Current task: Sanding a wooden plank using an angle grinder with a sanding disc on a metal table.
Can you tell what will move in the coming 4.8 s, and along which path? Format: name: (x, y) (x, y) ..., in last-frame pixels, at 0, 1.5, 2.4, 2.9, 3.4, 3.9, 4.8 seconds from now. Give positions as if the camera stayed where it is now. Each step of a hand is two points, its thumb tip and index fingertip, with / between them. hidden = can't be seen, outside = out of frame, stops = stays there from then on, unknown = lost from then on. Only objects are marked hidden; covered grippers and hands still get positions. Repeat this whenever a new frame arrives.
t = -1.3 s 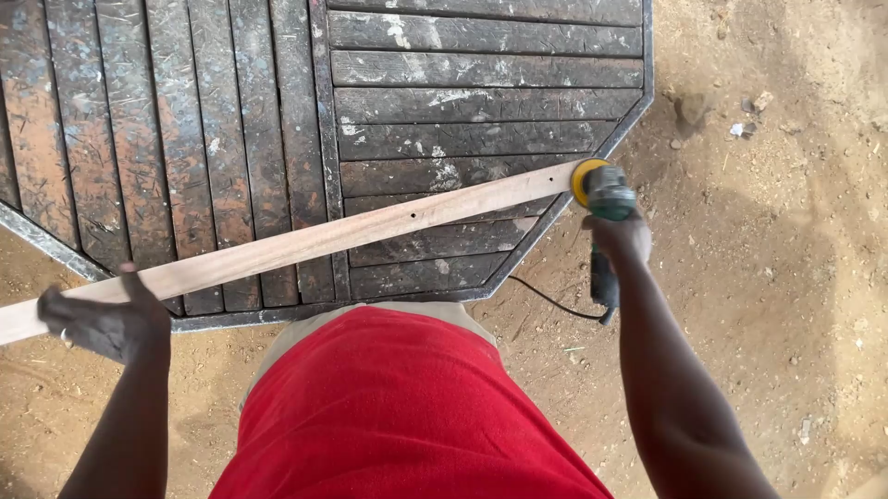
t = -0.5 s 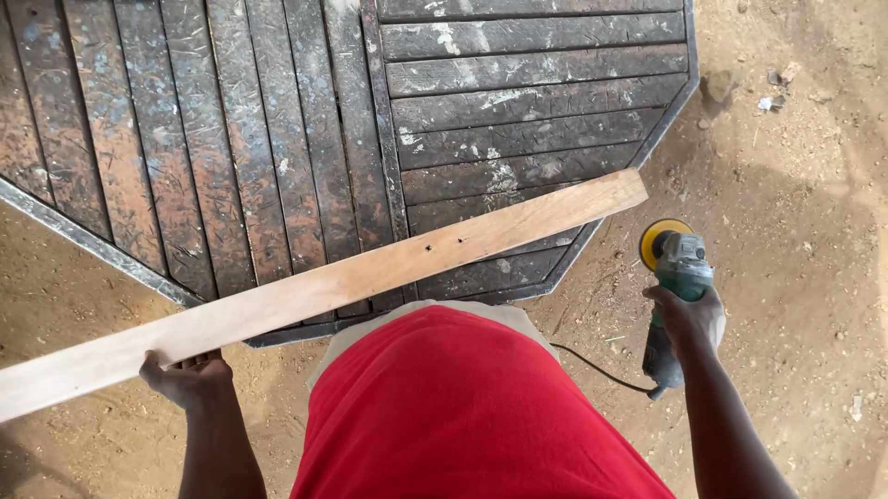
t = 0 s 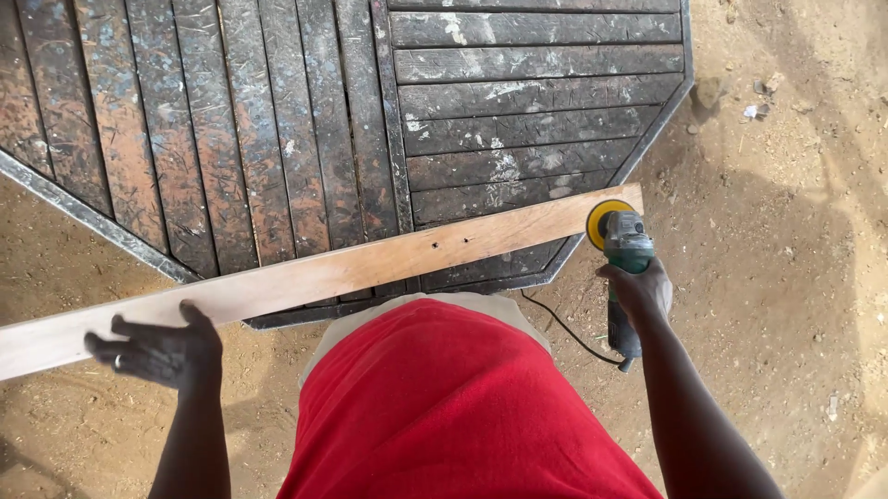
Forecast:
long pale wooden plank: (284, 287) (257, 287) (247, 288) (245, 290) (257, 289) (269, 285) (280, 286)
green angle grinder with yellow sanding disc: (626, 266) (433, 289) (347, 286) (383, 289) (527, 294) (401, 310) (540, 279)
left hand: (180, 302)/(108, 325) (230, 240)/(200, 227) (205, 243)/(198, 226) (209, 242)/(202, 232) (221, 244)/(212, 233) (215, 243)/(211, 230) (244, 248)/(222, 236)
right hand: (601, 271)/(628, 264) (424, 314)/(450, 279) (340, 311)/(363, 271) (375, 313)/(399, 277) (502, 309)/(535, 284) (394, 333)/(413, 302) (513, 290)/(540, 278)

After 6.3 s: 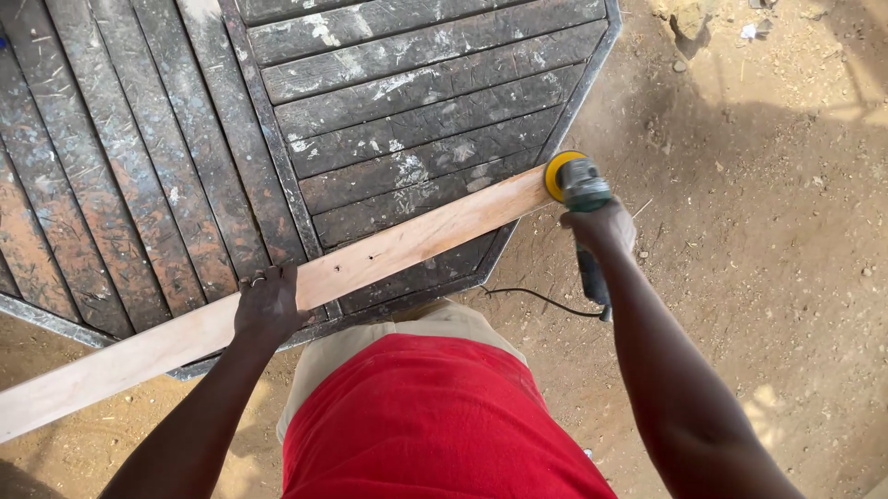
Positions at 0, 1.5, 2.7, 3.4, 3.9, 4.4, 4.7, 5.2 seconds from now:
long pale wooden plank: (243, 317) (262, 307) (264, 303) (260, 303) (253, 311) (255, 307) stops
green angle grinder with yellow sanding disc: (590, 212) (590, 237) (526, 239) (583, 254) (566, 256) (572, 259) (579, 253) (548, 230)
right hand: (563, 227)/(593, 211) (565, 249)/(596, 233) (513, 262)/(536, 238) (553, 267)/(575, 254) (533, 269)/(554, 258) (542, 272)/(563, 265) (553, 261)/(572, 260) (525, 250)/(555, 230)

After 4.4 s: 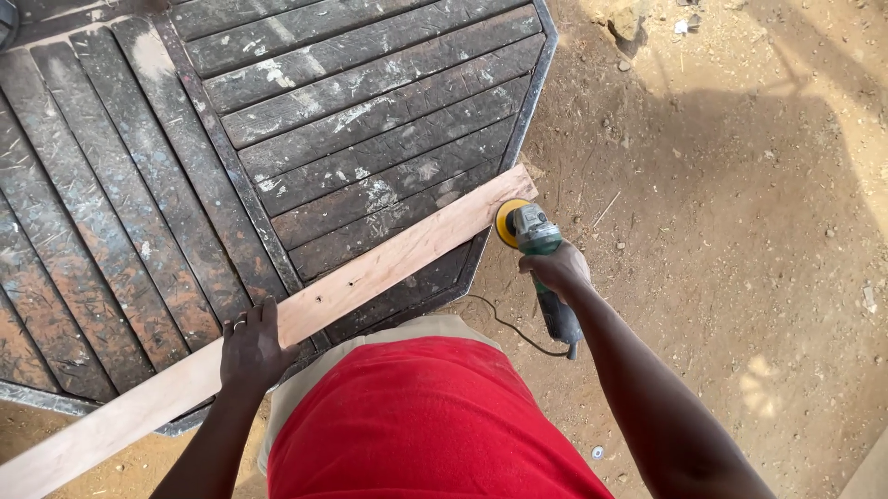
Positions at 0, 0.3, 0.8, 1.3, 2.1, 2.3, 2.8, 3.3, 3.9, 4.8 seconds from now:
long pale wooden plank: (239, 348) (239, 346) (241, 345) (245, 340) (244, 343) (247, 340) (247, 339) (242, 348) (257, 338) (257, 338)
green angle grinder with yellow sanding disc: (544, 256) (549, 250) (516, 232) (497, 241) (533, 193) (571, 179) (414, 277) (551, 224) (560, 222) (590, 217)
right hand: (517, 272)/(536, 264) (526, 261)/(544, 257) (497, 253)/(523, 231) (483, 267)/(506, 236) (520, 222)/(536, 205) (546, 209)/(565, 192) (407, 309)/(426, 263) (528, 247)/(556, 225) (539, 241)/(566, 221) (568, 234)/(594, 217)

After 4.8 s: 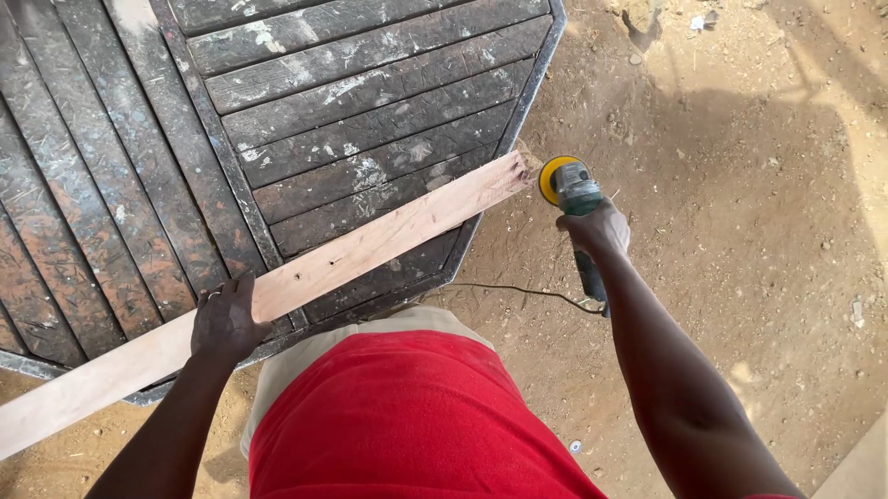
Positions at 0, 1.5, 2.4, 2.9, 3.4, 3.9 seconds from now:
long pale wooden plank: (233, 313) (232, 313) (216, 321) (159, 349) (121, 373) (108, 375)
green angle grinder with yellow sanding disc: (583, 212) (449, 230) (555, 211) (335, 287) (415, 274) (230, 337)
left hand: (271, 327)/(251, 286) (271, 326)/(249, 279) (272, 327)/(249, 274) (227, 358)/(157, 312) (85, 420)/(20, 391) (82, 424)/(31, 395)
right hand: (559, 228)/(587, 213) (435, 262)/(459, 216) (533, 228)/(562, 209) (321, 322)/(354, 265) (387, 301)/(424, 272) (207, 374)/(256, 311)

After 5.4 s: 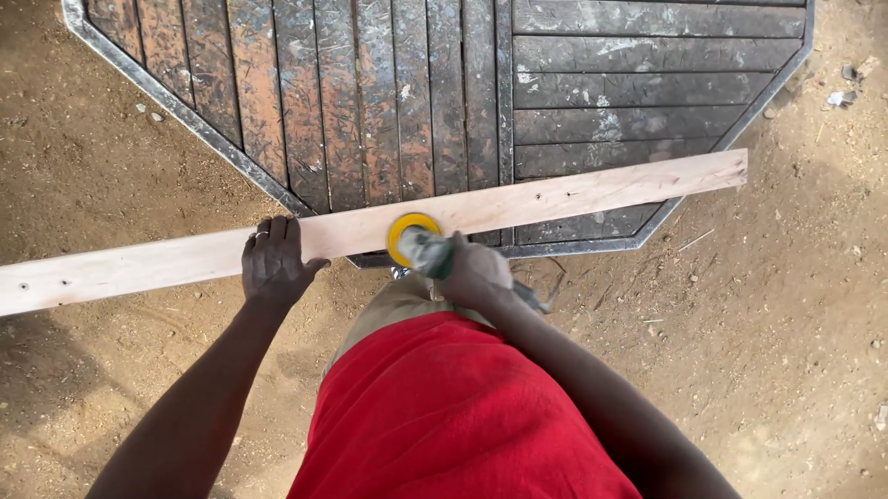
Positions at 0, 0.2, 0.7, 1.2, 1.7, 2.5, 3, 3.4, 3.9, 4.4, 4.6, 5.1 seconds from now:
long pale wooden plank: (340, 233) (346, 232) (340, 233) (354, 232) (362, 231) (378, 228) (410, 223) (420, 220) (433, 218) (443, 214) stops
green angle grinder with yellow sanding disc: (438, 258) (454, 255) (543, 240) (589, 239) (514, 250) (577, 236) (702, 226) (618, 226) (769, 214) (628, 226) (721, 216) (658, 217)
left hand: (321, 266)/(293, 225) (320, 266)/(292, 225) (321, 265)/(294, 224) (321, 265)/(291, 225) (320, 266)/(292, 227) (323, 266)/(295, 224) (447, 253)/(434, 204) (465, 242)/(452, 192) stops
right hand: (435, 285)/(451, 245) (445, 280)/(464, 247) (523, 269)/(549, 241) (566, 262)/(589, 236) (507, 274)/(525, 244) (571, 253)/(587, 237) (677, 243)/(698, 235) (606, 248)/(625, 226) (743, 219)/(763, 220) (618, 248)/(635, 225) (699, 231)/(718, 223) (646, 240)/(663, 220)

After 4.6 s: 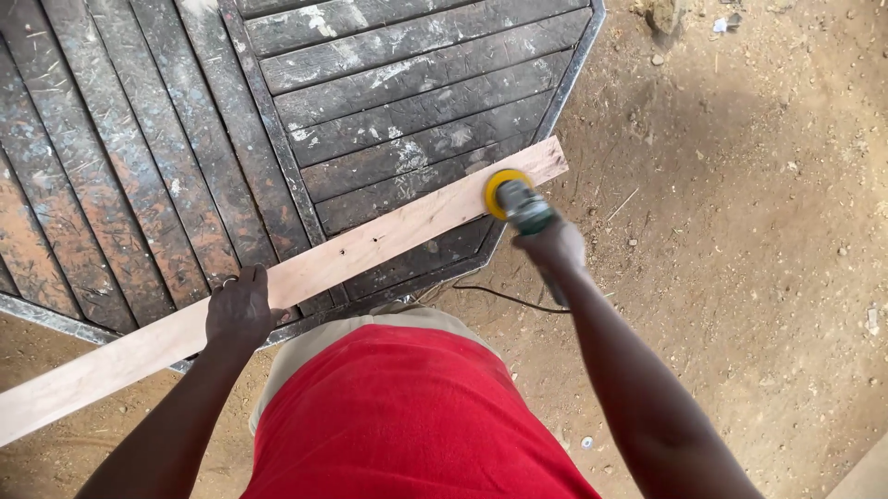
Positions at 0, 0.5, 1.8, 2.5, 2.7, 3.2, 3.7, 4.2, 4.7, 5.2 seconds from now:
long pale wooden plank: (250, 298) (255, 296) (195, 327) (123, 364) (102, 375) (84, 383) (91, 377) (90, 379) (104, 372) (114, 370)
green angle grinder with yellow sanding disc: (531, 220) (463, 242) (487, 221) (138, 382) (158, 367) (241, 336) (251, 357) (185, 394) (386, 317) (275, 295)
left hand: (281, 316)/(259, 272) (281, 319)/(258, 273) (195, 365)/(133, 321) (62, 427)/(14, 384) (49, 431)/(3, 389) (45, 431)/(7, 389) (51, 425)/(13, 387) (50, 426)/(15, 386) (54, 423)/(18, 384) (44, 429)/(21, 381)
right hand: (510, 244)/(536, 226) (452, 271)/(473, 242) (465, 245)/(494, 227) (119, 418)/(161, 353) (134, 414)/(188, 345) (217, 369)/(261, 344) (227, 388)/(267, 362) (166, 432)/(202, 386) (360, 331)/(394, 319) (246, 333)/(297, 293)

